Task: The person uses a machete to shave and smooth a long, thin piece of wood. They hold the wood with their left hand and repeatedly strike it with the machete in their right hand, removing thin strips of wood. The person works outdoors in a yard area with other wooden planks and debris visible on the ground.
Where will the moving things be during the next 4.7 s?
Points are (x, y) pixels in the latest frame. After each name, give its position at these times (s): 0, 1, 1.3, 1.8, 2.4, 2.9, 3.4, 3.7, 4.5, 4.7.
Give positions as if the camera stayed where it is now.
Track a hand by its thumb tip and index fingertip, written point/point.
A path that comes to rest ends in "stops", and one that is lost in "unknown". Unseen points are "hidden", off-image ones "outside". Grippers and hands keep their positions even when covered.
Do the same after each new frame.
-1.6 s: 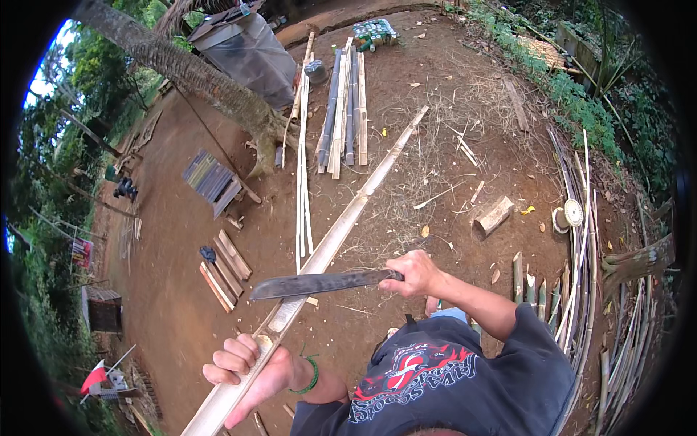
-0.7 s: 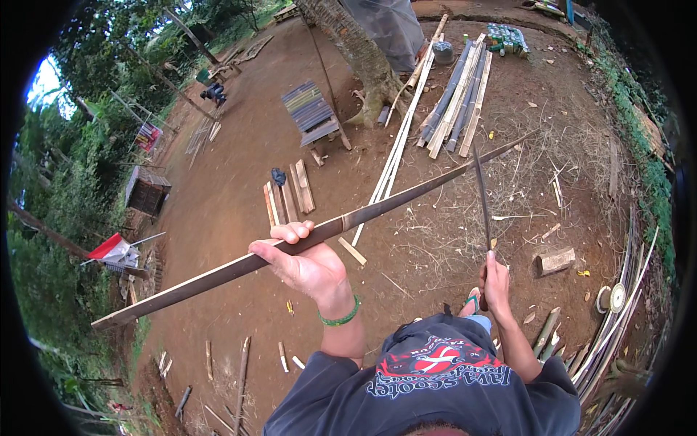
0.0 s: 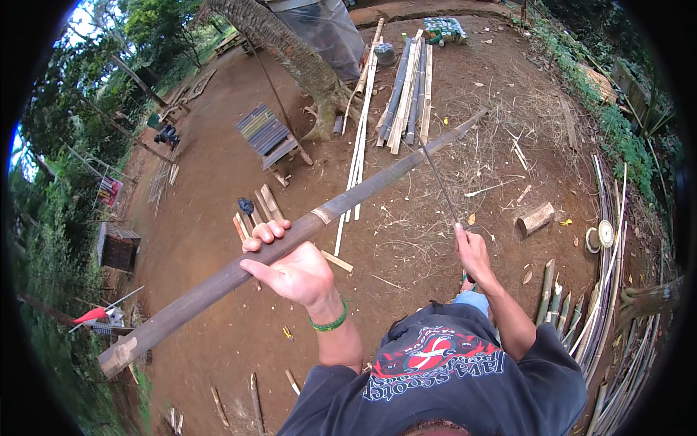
long split bamboo strip: (325, 214) (395, 190) (407, 174) (417, 178) (427, 203) (452, 164) (457, 135) (472, 113) (498, 116) (504, 112)
machete: (444, 194) (430, 187) (436, 176) (449, 144) (423, 165) (477, 196) (483, 182) (468, 169) (452, 153) (489, 169)
left hand: (239, 270)/(255, 243) (259, 284)/(285, 259) (257, 280)/(283, 258) (240, 306)/(275, 287) (339, 323)/(362, 270) (343, 263)/(367, 226) (339, 186)/(363, 175) (403, 137)/(427, 139) (529, 142)/(498, 156) (530, 130)/(498, 150)
right hand: (458, 226)/(460, 247) (437, 215)/(439, 226) (447, 198)/(448, 213) (444, 163)/(438, 175) (420, 224)/(425, 241) (472, 208)/(475, 216) (484, 191)/(484, 195) (473, 185)/(474, 192) (480, 186)/(482, 193) (491, 184)/(491, 191)

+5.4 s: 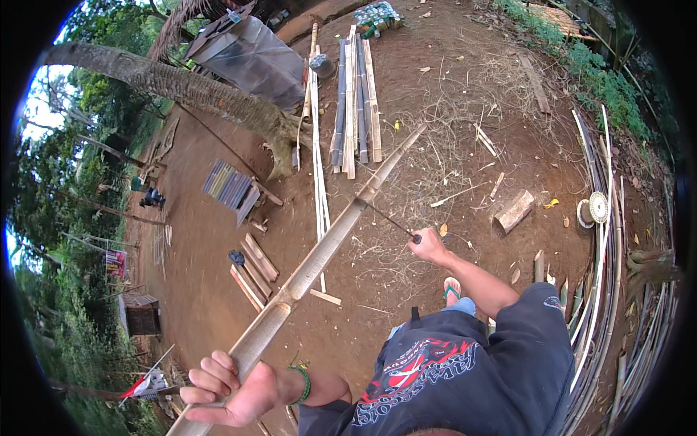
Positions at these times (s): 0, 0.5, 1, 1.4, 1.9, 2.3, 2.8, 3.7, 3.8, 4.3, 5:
long split bamboo strip: (310, 268) (295, 272) (266, 319) (255, 361) (266, 380) (270, 382) (266, 343) (312, 240) (309, 242) (317, 230) (311, 231)
machete: (389, 219) (410, 231) (289, 319) (375, 287) (354, 279) (313, 307) (290, 326) (361, 229) (348, 262) (411, 215) (400, 221)
left hand: (186, 418)/(211, 398) (181, 377)/(210, 368) (208, 434)/(208, 391) outside/(215, 409) outside outside (216, 397)/(229, 385) (160, 353)/(183, 350) (159, 355)/(180, 351) (159, 343)/(176, 346) (155, 388)/(171, 345)
right hand: (410, 244)/(414, 243) (412, 239)/(416, 239) (350, 344)/(359, 340) (382, 297)/(389, 299) (367, 309)/(377, 318) (307, 333)/(317, 337) (327, 348)/(344, 347) (387, 239)/(395, 239) (385, 244)/(390, 243) (418, 218)/(423, 219) (407, 223)/(413, 226)

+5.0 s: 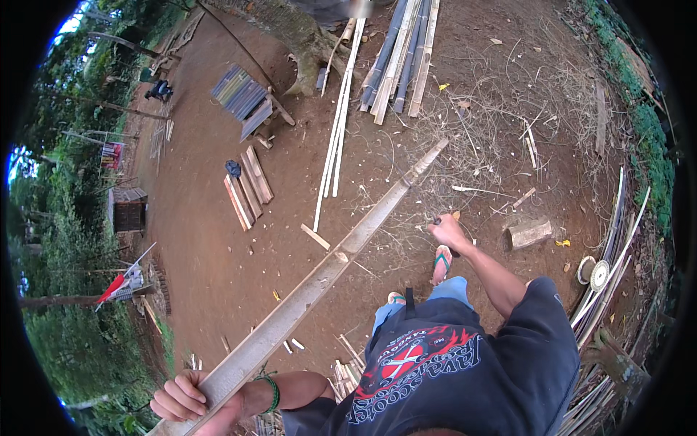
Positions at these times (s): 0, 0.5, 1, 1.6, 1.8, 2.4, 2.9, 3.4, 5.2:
long split bamboo strip: (332, 267) (346, 260) (347, 278) (331, 292) (332, 289) (325, 298) (336, 290) (347, 246) (344, 135)
machete: (425, 221) (447, 205) (313, 290) (401, 225) (382, 264) (403, 255) (431, 220) (451, 198) (348, 170)
left hand: outside/(183, 422) outside/(187, 432) outside outside/(204, 435) outside outside/(208, 427) outside/(204, 425) (152, 419)/(182, 407) (120, 283)/(161, 201)
right hand: (431, 228)/(437, 232) (449, 211)/(453, 213) (390, 315)/(397, 312) (419, 273)/(424, 276) (401, 300)/(407, 299) (417, 288)/(422, 291) (440, 244)/(443, 246) (457, 220)/(462, 221) (394, 210)/(404, 214)

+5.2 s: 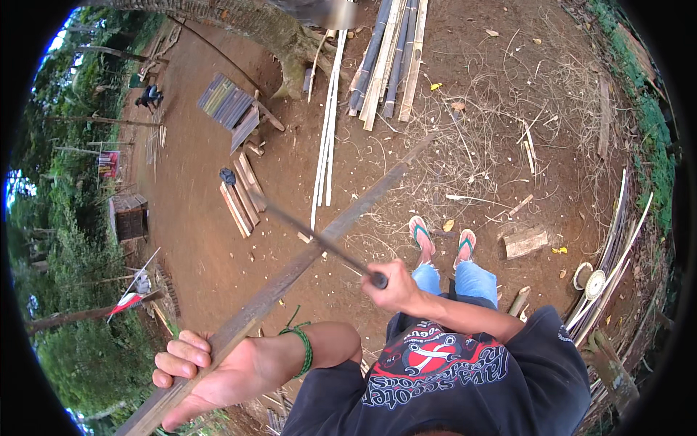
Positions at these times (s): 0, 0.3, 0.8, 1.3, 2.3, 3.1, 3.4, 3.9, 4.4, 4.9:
long split bamboo strip: (300, 263) (323, 278) (343, 241) (338, 236) (342, 284) (365, 257) (389, 218) (365, 236) (376, 225) (360, 235)
machete: (321, 242) (324, 265) (414, 194) (379, 225) (381, 228) (371, 230) (416, 188) (419, 180) (447, 176) (307, 275)
left hand: (174, 434)/(168, 374) outside/(183, 400) outside/(174, 397) (145, 427)/(161, 374) outside/(206, 419) outside/(215, 415) outside/(218, 423) outside/(176, 386) outside/(191, 415) outside/(180, 411)
right hand: (367, 283)/(378, 284) (384, 290)/(388, 289) (413, 237)/(416, 242) (403, 258)/(407, 259) (405, 276)/(410, 280) (416, 258)/(420, 258) (427, 223)/(431, 224) (435, 216)/(438, 217) (449, 193)/(453, 196) (393, 295)/(396, 292)

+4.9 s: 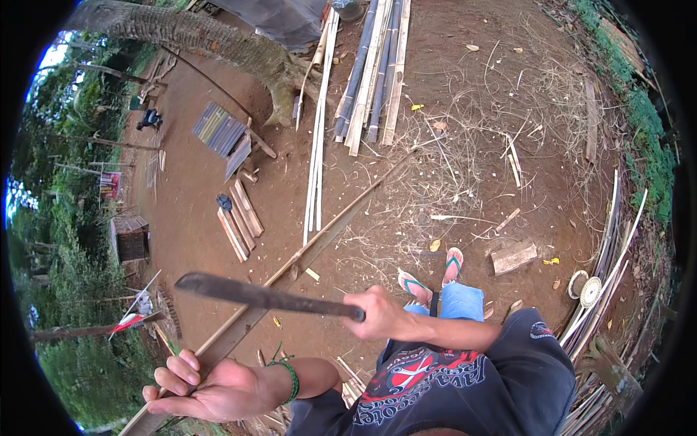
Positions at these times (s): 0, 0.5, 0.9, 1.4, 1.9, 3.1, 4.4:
long split bamboo strip: (294, 267) (288, 271) (293, 272) (307, 278) (305, 315) (349, 272) (351, 240)
machete: (272, 299) (382, 234) (401, 216) (379, 218) (356, 259) (352, 271) (367, 202)
left hand: (152, 409)/(153, 388) (155, 411)/(163, 386) (157, 411)/(169, 392) (188, 425)/(193, 400) (226, 411)/(220, 404) (325, 331)/(339, 334) (335, 355)/(332, 357)
right hand: (349, 317)/(354, 314) (389, 252)/(392, 254) (403, 233)/(405, 234) (370, 237)/(366, 244) (337, 271)/(345, 273) (335, 312)/(341, 310) (435, 239)/(439, 239)

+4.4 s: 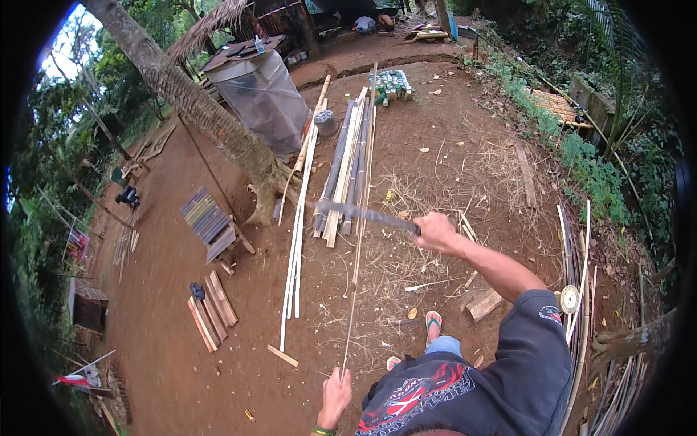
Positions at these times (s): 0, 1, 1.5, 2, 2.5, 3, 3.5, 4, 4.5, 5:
long split bamboo strip: (358, 251) (355, 266) (370, 277) (367, 286) (367, 269) (371, 260) (365, 260) (336, 259) (317, 263) (317, 262)
machete: (370, 216) (352, 249) (381, 214) (356, 276) (369, 259) (409, 129) (355, 308) (357, 241) (330, 276) (335, 214)
left hand: (348, 371)/(343, 378) (356, 360)/(362, 369) (361, 370)/(367, 379) (367, 360)/(374, 370) (363, 392)/(367, 400) (359, 414)/(360, 422) (357, 368)/(361, 373) (345, 365)/(347, 373) (339, 379)/(342, 386) (342, 406)/(343, 412)
right hand: (421, 234)/(423, 235) (400, 260)/(406, 259) (420, 233)/(423, 236) (410, 284)/(413, 281) (421, 223)/(423, 225) (437, 159)/(440, 159) (408, 296)/(411, 292) (405, 242)/(412, 239) (388, 265)/(390, 265) (387, 206)/(390, 207)

